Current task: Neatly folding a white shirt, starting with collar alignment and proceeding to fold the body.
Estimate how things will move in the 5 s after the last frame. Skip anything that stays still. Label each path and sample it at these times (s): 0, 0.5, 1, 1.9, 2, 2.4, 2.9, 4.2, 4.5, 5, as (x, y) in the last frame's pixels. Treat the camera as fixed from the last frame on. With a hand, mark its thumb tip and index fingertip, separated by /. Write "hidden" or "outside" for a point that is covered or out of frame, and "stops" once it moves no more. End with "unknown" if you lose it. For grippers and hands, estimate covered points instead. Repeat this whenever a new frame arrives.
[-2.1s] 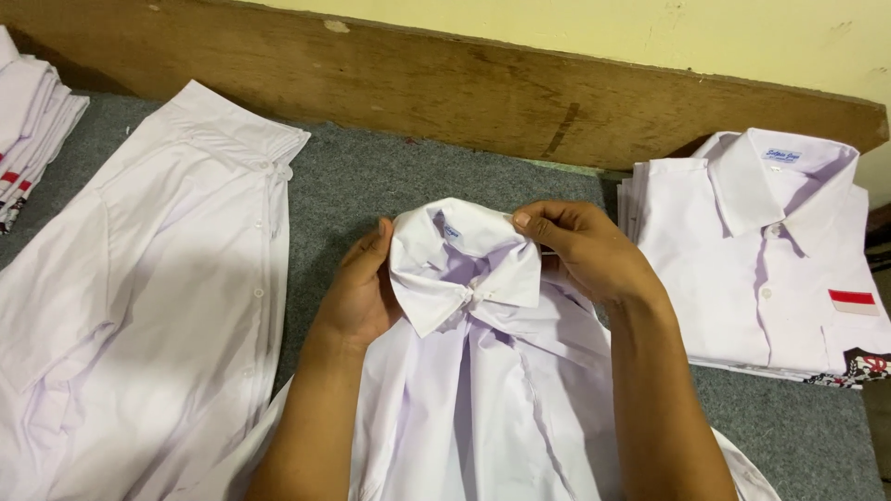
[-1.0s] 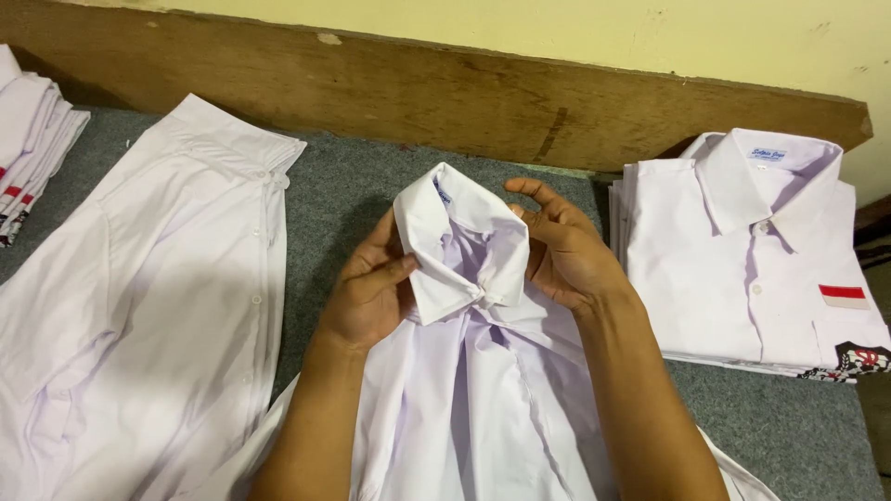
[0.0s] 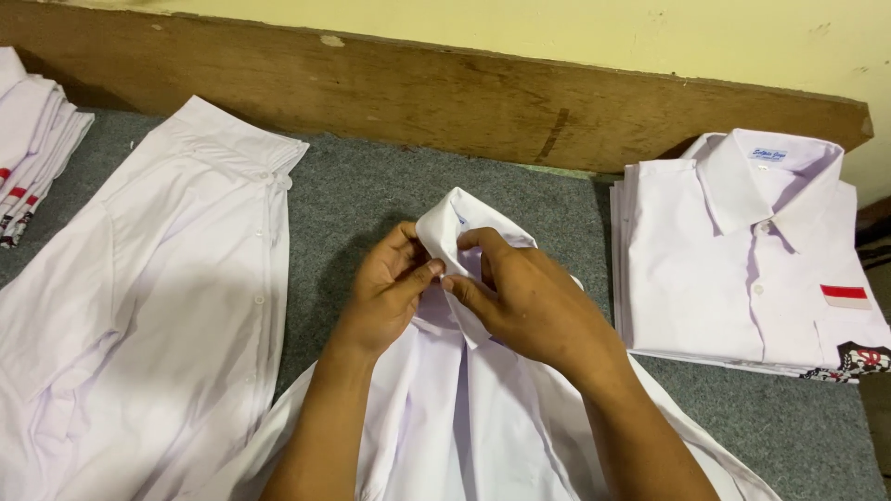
white collared shirt: (480, 381) (482, 390) (485, 387) (486, 388) (485, 388) (496, 384) (506, 381) (487, 395) stops
left hand: (442, 265)/(441, 238) (428, 241)/(437, 223) (405, 234)/(416, 228) (427, 271)/(436, 252) (433, 279)/(446, 258) (464, 267)/(470, 252) (485, 294)/(483, 277) (450, 313)/(459, 321) (443, 306)/(439, 322) (474, 307)/(434, 318)
right hand: (454, 281)/(461, 253) (445, 301)/(448, 296) (484, 257)/(486, 207) (507, 243)/(498, 230) (518, 243)/(503, 227) (551, 249)/(553, 248) (524, 237)/(514, 204) (474, 322)/(462, 303) (486, 323)/(477, 319) (480, 315)/(488, 319)

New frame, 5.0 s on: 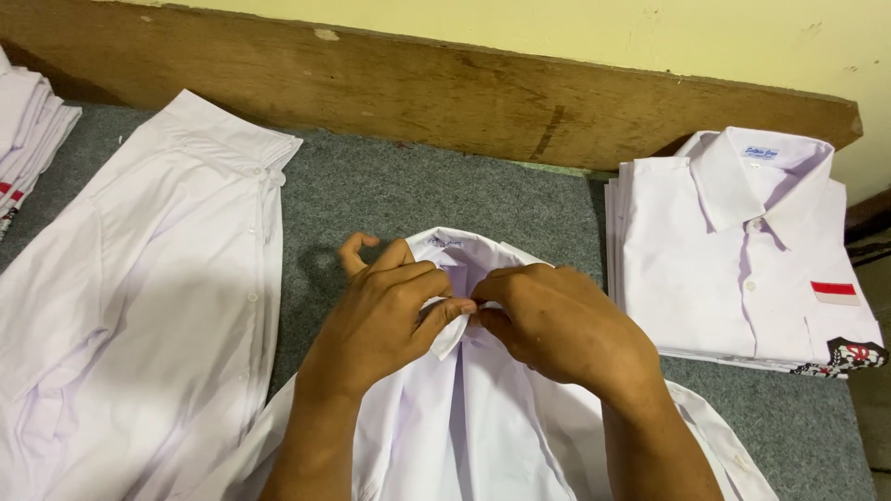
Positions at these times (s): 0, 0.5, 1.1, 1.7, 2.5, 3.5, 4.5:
left hand: (472, 305)/(432, 316) (484, 361)/(469, 310) (456, 317)/(405, 291) (412, 290)/(440, 274) (422, 269)/(410, 248) (416, 273)/(414, 268) (395, 243)/(416, 233)
right hand: (477, 313)/(485, 316) (485, 325)/(484, 317) (493, 310)/(507, 326) (502, 250)/(501, 243) (505, 248)/(507, 242) (494, 240)/(494, 228) (516, 211)/(513, 211)

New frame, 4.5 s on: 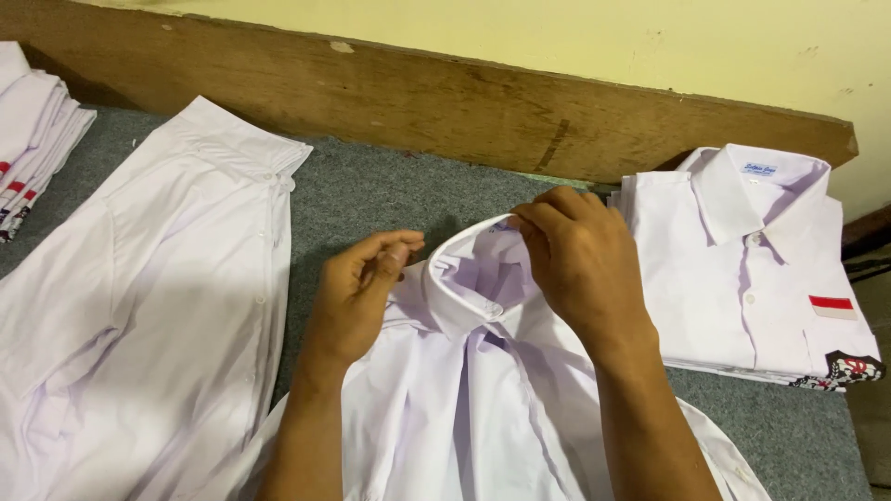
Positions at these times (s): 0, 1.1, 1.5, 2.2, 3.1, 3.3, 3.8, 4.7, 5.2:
white collared shirt: (479, 384) (482, 385) (483, 385) (479, 385) (480, 369) (482, 370) (487, 379) (499, 397) (497, 394)
left hand: (403, 247)/(423, 238) (454, 265)/(449, 275) (450, 264)/(449, 270) (459, 282)/(452, 268) (416, 242)/(408, 228) (416, 247)/(400, 206) (475, 292)/(463, 287) (482, 310)/(463, 322) (468, 326)/(458, 334)
right hand: (520, 218)/(518, 218) (453, 284)/(477, 302) (464, 271)/(480, 287) (488, 239)/(504, 265) (505, 253)/(494, 255) (499, 253)/(494, 257) (485, 289)/(497, 281) (518, 294)/(543, 290) (551, 274)/(570, 277)

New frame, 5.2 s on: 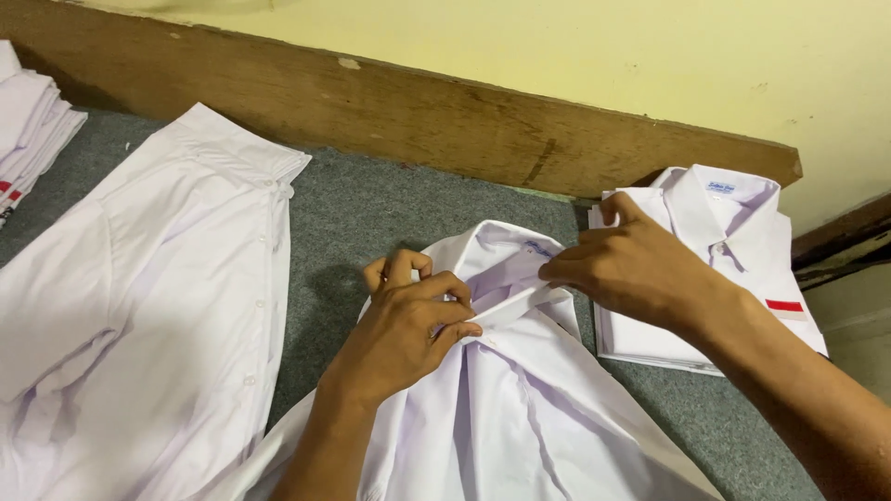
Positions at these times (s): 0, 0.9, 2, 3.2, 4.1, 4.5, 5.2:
white collared shirt: (501, 390) (516, 395) (516, 388) (508, 395) (513, 393) (498, 386) (488, 376)
left hand: (473, 325)/(464, 334) (514, 334)/(487, 341) (502, 317)/(481, 306) (453, 313)/(455, 300) (507, 316)/(486, 309) (495, 307)/(469, 298) (494, 290)/(454, 278)
right hand: (548, 277)/(565, 280) (564, 230)/(572, 222) (550, 224)/(537, 225) (522, 246)/(515, 238) (547, 223)/(536, 236) (546, 209)/(515, 213) (517, 182)/(512, 221)

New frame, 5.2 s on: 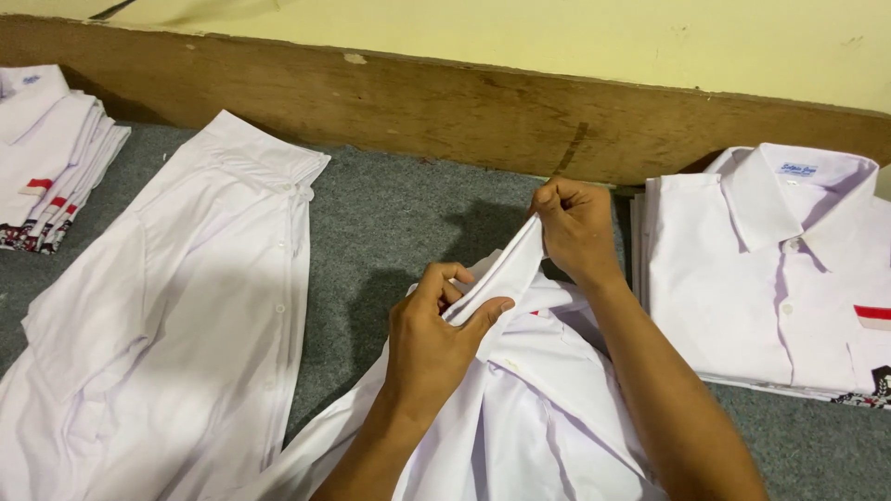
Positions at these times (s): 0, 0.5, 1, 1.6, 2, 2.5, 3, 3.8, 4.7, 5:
white collared shirt: (498, 392) (509, 392) (528, 390) (536, 390) (531, 391) (516, 385) (534, 408) (524, 396) (542, 400) (544, 399)
left hand: (505, 300)/(462, 287) (498, 307)/(476, 314) (523, 298)/(480, 311) (538, 361)/(503, 351) (533, 350)/(459, 353) (507, 293)/(477, 287) (543, 389)/(553, 362) (537, 356)/(504, 307) (549, 344)/(528, 360) (526, 357)/(519, 368)
right hand: (535, 178)/(532, 219) (522, 183)/(546, 232) (489, 214)/(556, 245) (513, 191)/(576, 238) (540, 169)/(598, 216) (543, 182)/(550, 182) (571, 261)/(580, 249) (564, 243)/(548, 225) (570, 234)/(561, 208) (571, 233)/(563, 207)

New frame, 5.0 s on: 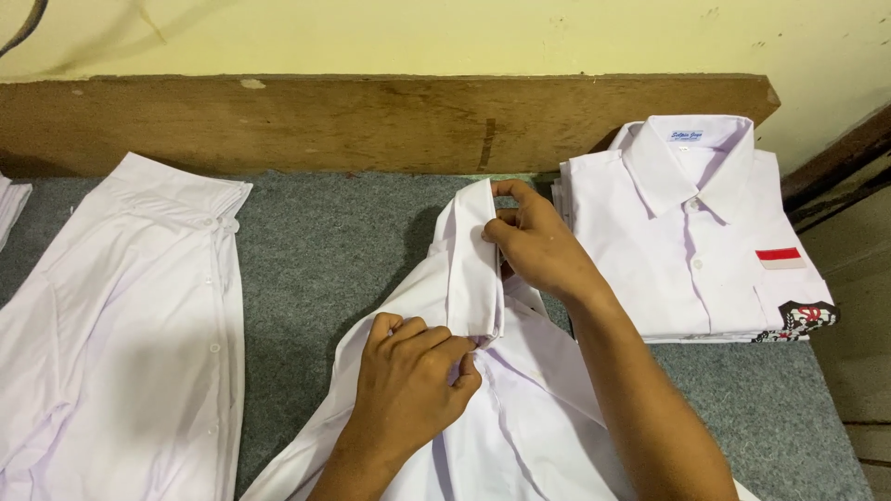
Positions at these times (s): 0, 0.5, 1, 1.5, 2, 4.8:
white collared shirt: (487, 390) (477, 385) (466, 390) (459, 392) (458, 394) (477, 416)
left hand: (465, 352)/(459, 364) (467, 341)/(442, 367) (452, 322)/(428, 351) (445, 314)/(416, 291) (449, 313)/(444, 304) outside/(292, 488)
right hand: (490, 226)/(480, 203) (471, 219)/(469, 196) (456, 307)/(455, 286) (453, 304)/(450, 296) (467, 316)/(455, 302) (681, 490)/(681, 448)

